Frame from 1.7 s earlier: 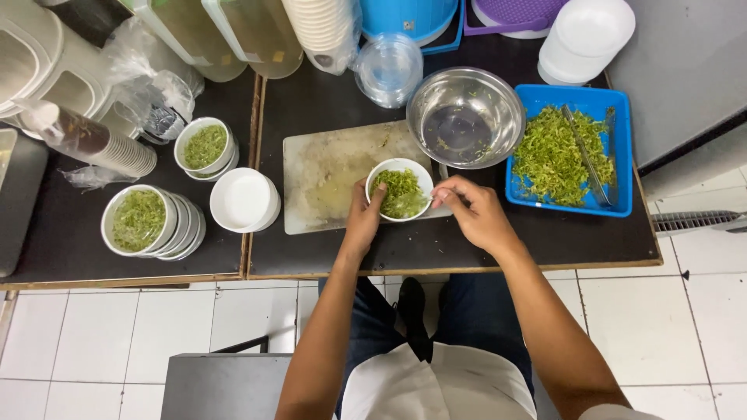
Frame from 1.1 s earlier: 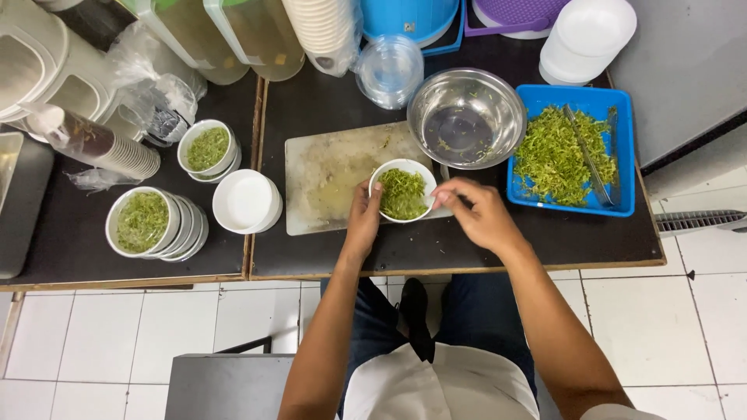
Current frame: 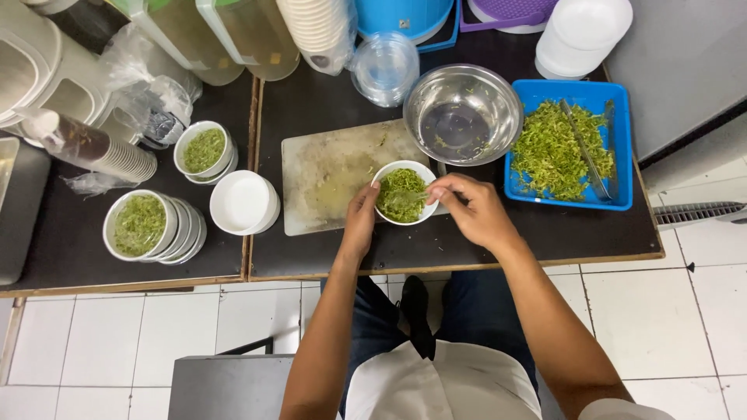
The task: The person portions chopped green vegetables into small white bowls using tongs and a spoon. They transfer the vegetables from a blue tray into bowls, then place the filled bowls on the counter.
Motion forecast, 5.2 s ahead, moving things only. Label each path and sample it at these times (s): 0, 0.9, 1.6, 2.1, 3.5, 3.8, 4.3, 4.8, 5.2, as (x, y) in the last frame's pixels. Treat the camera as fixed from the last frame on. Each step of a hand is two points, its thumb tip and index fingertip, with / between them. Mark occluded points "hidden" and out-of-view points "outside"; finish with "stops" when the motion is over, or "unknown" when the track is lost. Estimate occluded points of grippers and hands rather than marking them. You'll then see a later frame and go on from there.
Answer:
left hand: (382, 178)/(384, 173) (378, 180)/(384, 179) (381, 179)/(385, 179) (390, 188)/(380, 176) (374, 169)/(368, 169) (366, 169)/(366, 167) (371, 178)/(374, 175) (376, 178)/(378, 171) (380, 173)/(375, 172)
right hand: (434, 190)/(427, 195) (429, 182)/(421, 185) (426, 194)/(418, 201) (426, 199)/(419, 208) (429, 190)/(418, 189) (434, 186)/(422, 188) (422, 195)/(412, 199) (428, 190)/(419, 197) (417, 198)/(408, 200)

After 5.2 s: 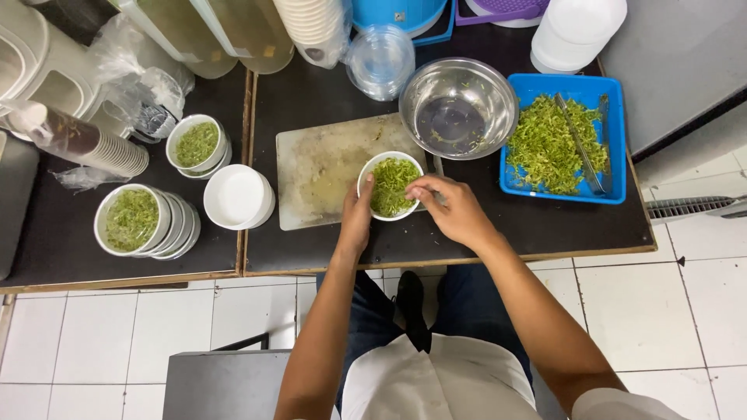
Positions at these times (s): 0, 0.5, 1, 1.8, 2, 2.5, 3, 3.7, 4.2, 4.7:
clear plastic spoon: (406, 196) (406, 187) (408, 183) (420, 190) (427, 194) (417, 195) (408, 183) (417, 171) (410, 186) (411, 196)
right hand: (414, 191)/(404, 193) (414, 183)/(404, 186) (417, 179)/(408, 179) (435, 182)/(425, 188) (439, 185)/(430, 198) (431, 184)/(421, 190) (417, 176)/(408, 178) (416, 165)/(412, 164) (416, 186)/(410, 183) (418, 191)/(411, 194)

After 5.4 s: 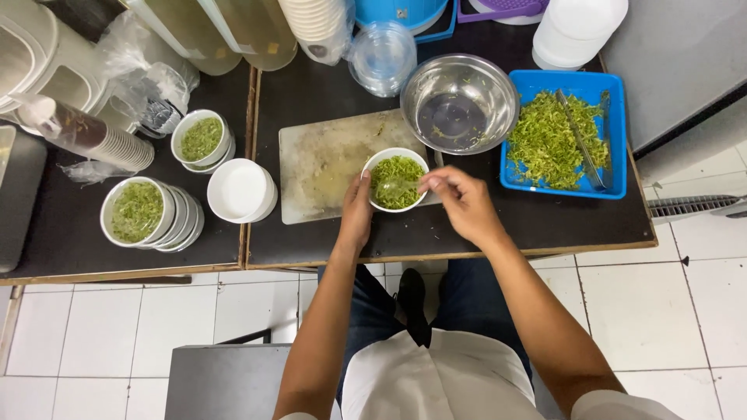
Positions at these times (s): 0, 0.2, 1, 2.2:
right hand: (430, 179)/(417, 179) (426, 183)/(416, 187) (409, 190)/(400, 188) (431, 174)/(421, 177)

